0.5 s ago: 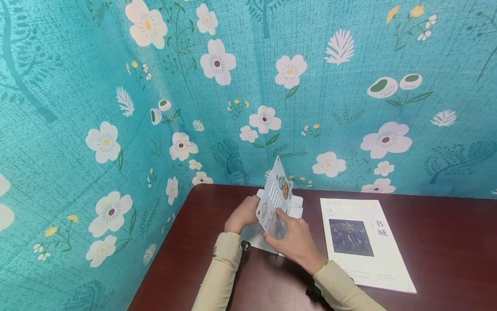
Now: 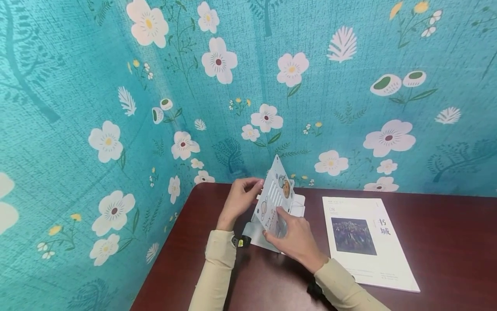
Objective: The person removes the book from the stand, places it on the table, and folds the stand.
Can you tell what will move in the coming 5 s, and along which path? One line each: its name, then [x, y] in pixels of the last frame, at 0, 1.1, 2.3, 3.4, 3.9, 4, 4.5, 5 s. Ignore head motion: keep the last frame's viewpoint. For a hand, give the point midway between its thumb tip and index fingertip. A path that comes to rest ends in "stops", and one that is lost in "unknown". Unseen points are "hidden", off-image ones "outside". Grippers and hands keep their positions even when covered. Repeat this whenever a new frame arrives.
white folding book stand with cartoon print: [276, 206] [268, 204] [265, 209] [269, 219] stops
left hand: [270, 183] [253, 188] [241, 194] [239, 215] stops
right hand: [274, 221] [269, 233] [269, 242] [271, 247] [270, 248] [270, 247] [271, 245] [273, 216]

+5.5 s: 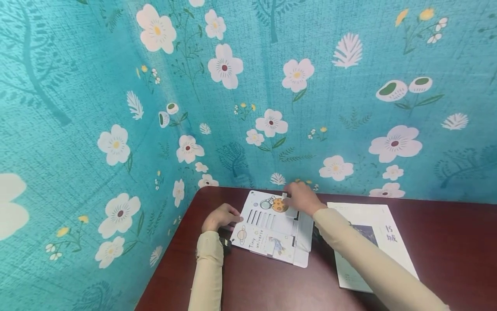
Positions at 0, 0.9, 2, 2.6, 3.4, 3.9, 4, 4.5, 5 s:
right hand: [288, 197] [287, 198] [299, 213] [305, 237] [306, 244] [307, 246] [308, 246] [307, 247] [305, 250]

